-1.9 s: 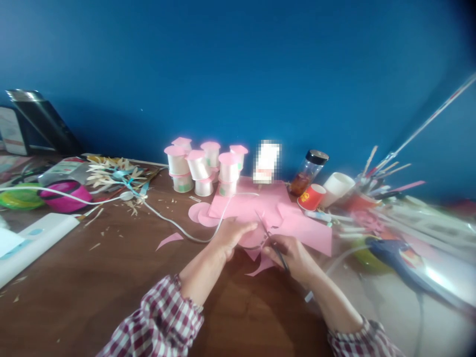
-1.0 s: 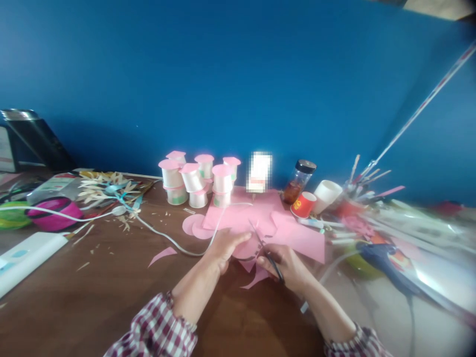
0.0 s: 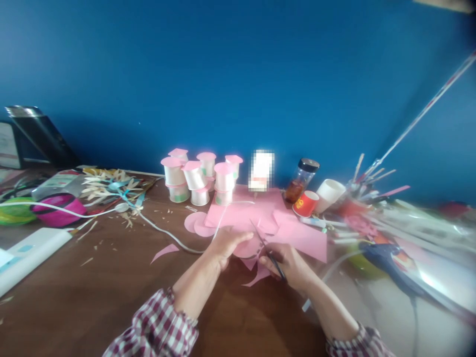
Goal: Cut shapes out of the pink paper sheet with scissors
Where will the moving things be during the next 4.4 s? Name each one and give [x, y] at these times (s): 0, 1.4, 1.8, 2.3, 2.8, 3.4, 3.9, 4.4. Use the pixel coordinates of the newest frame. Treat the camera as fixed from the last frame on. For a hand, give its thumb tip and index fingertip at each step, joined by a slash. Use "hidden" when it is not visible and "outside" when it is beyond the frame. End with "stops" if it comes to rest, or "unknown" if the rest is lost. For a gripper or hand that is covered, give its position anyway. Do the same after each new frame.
left hand: [256, 232]/[252, 230] [255, 232]/[254, 232] [257, 233]/[257, 233] [255, 233]/[253, 233] [255, 235]/[255, 235] [255, 235]/[256, 236] stops

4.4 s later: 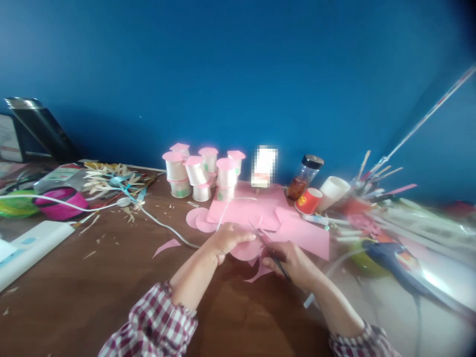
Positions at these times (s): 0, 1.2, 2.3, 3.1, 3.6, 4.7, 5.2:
dark-handled scissors: [270, 251] [271, 246] [271, 236] [267, 240] [269, 241] hidden hidden
pink paper circle: [245, 246] [243, 244] [192, 221] [204, 220] hidden [199, 220] [199, 220]
left hand: [257, 235]/[258, 236] [254, 232]/[254, 231] [192, 218]/[190, 207] [199, 211]/[202, 215] unknown
right hand: [263, 261]/[265, 265] [263, 258]/[268, 263] [272, 244]/[279, 246] [270, 247]/[277, 248] [268, 246]/[278, 248] unknown

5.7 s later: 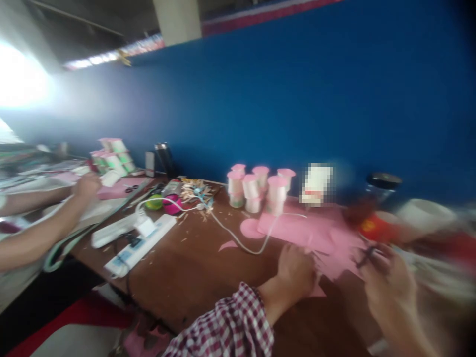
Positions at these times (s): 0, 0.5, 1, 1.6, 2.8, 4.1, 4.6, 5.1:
dark-handled scissors: [368, 254] [417, 258] [439, 260] [395, 253] [355, 251] [321, 258] stops
small pink paper sheet: [342, 245] [342, 245] [342, 245] [341, 245] hidden [295, 243] stops
left hand: [321, 273]/[318, 263] [313, 257]/[315, 259] [343, 267]/[343, 272] [336, 236]/[338, 226] unknown
right hand: [351, 254]/[371, 245] [405, 249]/[432, 252] [426, 251]/[457, 254] [386, 252]/[403, 245] [339, 252]/[347, 244] [315, 265]/[317, 275] [314, 267]/[318, 273] [314, 267]/[316, 271]

